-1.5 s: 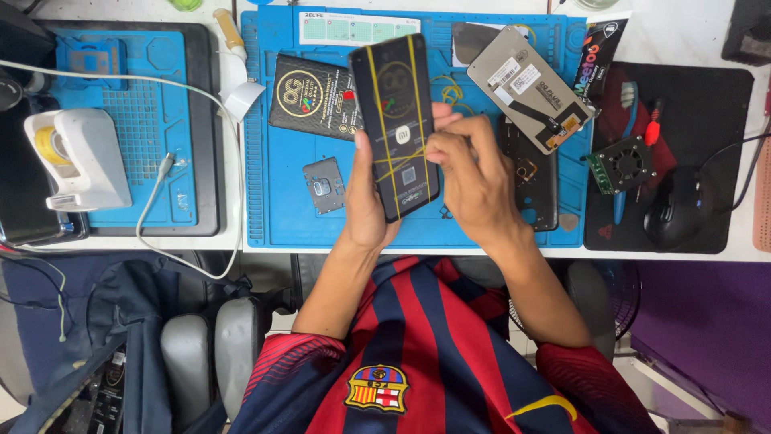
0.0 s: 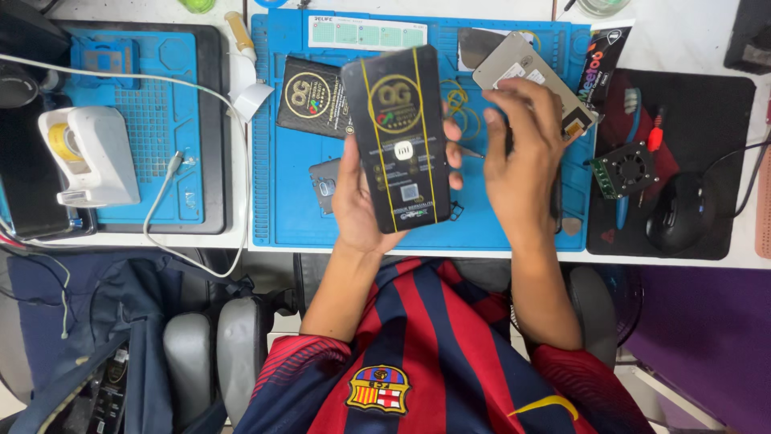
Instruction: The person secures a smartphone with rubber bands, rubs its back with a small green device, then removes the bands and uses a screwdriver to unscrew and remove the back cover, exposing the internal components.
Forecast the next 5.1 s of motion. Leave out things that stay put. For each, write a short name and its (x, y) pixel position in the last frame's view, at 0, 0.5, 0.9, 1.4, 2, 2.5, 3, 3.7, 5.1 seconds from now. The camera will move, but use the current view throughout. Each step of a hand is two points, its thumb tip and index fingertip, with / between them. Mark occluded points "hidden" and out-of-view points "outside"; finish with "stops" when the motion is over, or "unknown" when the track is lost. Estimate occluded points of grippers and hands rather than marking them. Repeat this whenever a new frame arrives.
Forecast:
smartphone: (399, 140) (407, 131) (427, 138) (411, 126) (416, 128) (362, 128) (397, 119) (401, 121) (416, 141)
yellow rubber band: (378, 145) (403, 109) (451, 131) (436, 115) (442, 114) (500, 146) hidden hidden hidden
yellow rubber band: (425, 135) (386, 110) (403, 121) (385, 118) (390, 125) (318, 145) (371, 125) (375, 143) (410, 192)
left hand: (344, 133)/(430, 111) (432, 148)/(389, 99) (425, 163)/(405, 119) (414, 158)/(383, 118) (423, 164)/(382, 127) (374, 168)/(319, 144) (395, 143)/(364, 107) (426, 143)/(372, 94) (364, 155)/(376, 114)
right hand: (495, 118)/(493, 105) (429, 190)/(434, 153) (464, 179)/(454, 154) (455, 180)/(467, 169) (472, 166)/(476, 165) (512, 143)/(511, 149) (479, 115)/(476, 97) (453, 175)/(458, 169) (437, 165)/(439, 167)

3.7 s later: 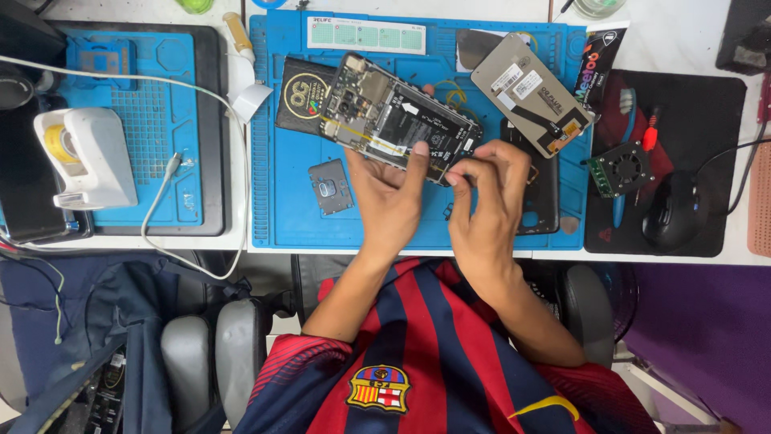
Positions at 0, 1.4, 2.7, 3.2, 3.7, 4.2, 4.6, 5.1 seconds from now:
smartphone: (402, 121) (416, 141) (404, 179) (418, 191) (402, 166) (451, 167) (473, 162) (477, 148)
small black camera bracket: (449, 211) (449, 211) (449, 211) (449, 211) (453, 208) (430, 185) (428, 184) (445, 171)
yellow rubber band: (376, 142) (411, 192) hidden hidden hidden hidden hidden hidden
left hand: (427, 143)/(373, 94) (365, 155)/(377, 114) (366, 213)/(397, 169) (376, 169)/(419, 168) (333, 142)/(389, 147) (396, 147)/(442, 146) (408, 137)/(460, 142) (407, 133)/(458, 127)
right hand: (453, 175)/(459, 168) (438, 165)/(439, 167) (465, 133)/(429, 127) (476, 217)/(476, 200) (464, 219)/(459, 213) (439, 189)/(427, 165) (441, 179)/(439, 171) (455, 163)/(459, 145)

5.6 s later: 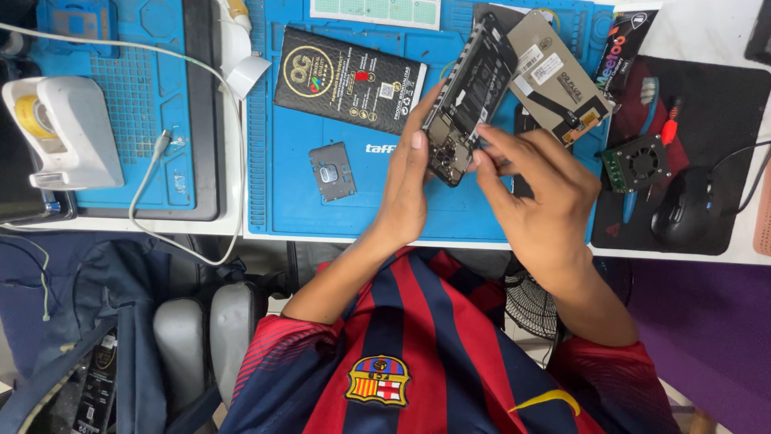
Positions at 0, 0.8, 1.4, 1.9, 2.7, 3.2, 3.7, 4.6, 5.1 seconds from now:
smartphone: (470, 100) (494, 120) (495, 131) (494, 133) (500, 142) (509, 154) (509, 168) (511, 175) (511, 177)
small black camera bracket: (470, 141) (461, 150) (454, 161) (461, 162) (455, 175) (454, 179) (456, 183) hidden hidden
left hand: (412, 131)/(441, 90) (416, 124)/(466, 100) (420, 125)/(471, 113) (422, 125)/(473, 115) (429, 191)/(479, 112) (442, 188)/(477, 116) (441, 193)/(474, 127) (442, 191)/(478, 127) (442, 200)/(477, 132)
right hand: (477, 156)/(481, 129) (480, 169)/(468, 134) (478, 187)/(461, 153) (481, 184)/(471, 150) (464, 194)/(463, 160) (476, 192)/(464, 161) (474, 186)/(478, 148) stops

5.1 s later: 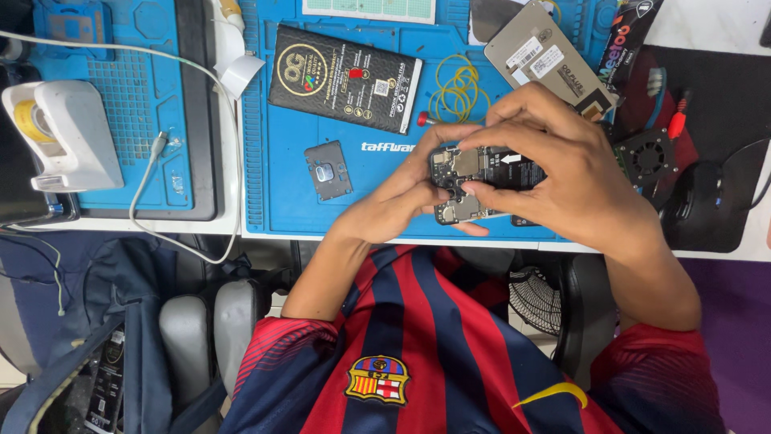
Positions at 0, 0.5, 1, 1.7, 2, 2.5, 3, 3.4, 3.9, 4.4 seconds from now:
smartphone: (506, 177) (505, 177) (480, 182) (447, 187) (443, 189) (442, 189) (434, 186) stops
grey motherboard cover plate: (328, 170) (328, 170) (328, 170) (328, 170) (328, 170) (334, 179) (391, 191) (399, 187) stops
left hand: (437, 201)/(473, 130) (429, 191)/(470, 126) (420, 192)/(455, 133) (402, 223)/(410, 144) (397, 220)/(399, 145) (349, 212)/(329, 135) (392, 225)/(401, 150) (401, 222)/(410, 148) (404, 222)/(411, 160) (403, 217)/(404, 156)
right hand: (466, 190)/(466, 144) (473, 205)/(478, 137) (480, 216)/(481, 141) (445, 219)/(443, 151) (436, 226)/(442, 156) (437, 227)/(443, 154) (437, 226)/(443, 151) (435, 226)/(439, 151) (429, 223)/(426, 168) (424, 216)/(418, 173)

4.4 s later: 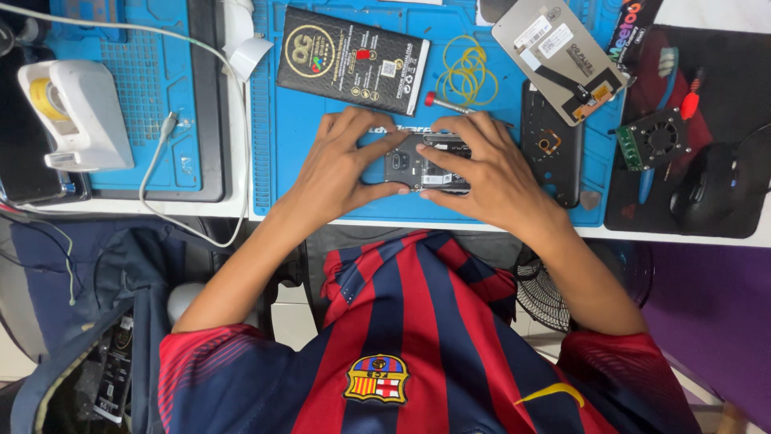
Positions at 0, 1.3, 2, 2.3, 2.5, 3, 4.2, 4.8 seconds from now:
red-capped screwdriver: (458, 107) (589, 104) (591, 104) (490, 120) (469, 110) (460, 144) (472, 147) (477, 148)
left hand: (405, 196)/(406, 134) (409, 189)/(408, 137) (407, 193)/(406, 139) (409, 193)/(406, 136) (411, 194)/(406, 139) (401, 193)/(407, 138) (414, 180)/(410, 169) (417, 183)/(413, 161)
right hand: (427, 196)/(420, 151) (575, 110)/(591, 104) (576, 106)/(609, 89) (477, 128)/(542, 76) (452, 117)/(502, 78) (452, 149)/(501, 97) (469, 150)/(520, 110) (478, 150)/(528, 114)

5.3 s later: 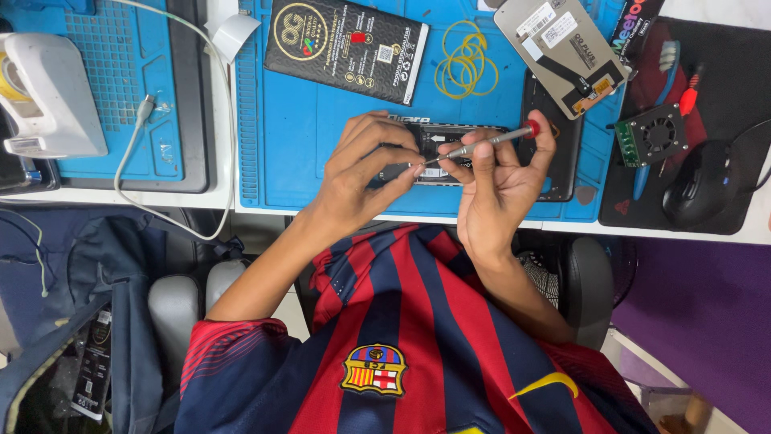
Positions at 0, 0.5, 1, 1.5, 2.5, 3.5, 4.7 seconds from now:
red-capped screwdriver: (483, 142) (498, 175) (458, 182) (445, 170) (464, 167) (484, 179) (440, 191)
left hand: (422, 171)/(419, 159) (422, 178)/(414, 166) (413, 180)/(407, 175) (397, 184)/(402, 142) (412, 198)/(417, 181) (420, 203)/(423, 187) (405, 203)/(414, 144)
right hand: (483, 145)/(533, 109) (480, 170)/(561, 160) (451, 181)/(487, 172) (436, 174)/(460, 152) (446, 175)/(501, 137) (454, 189)/(528, 163) (429, 197)/(449, 178)

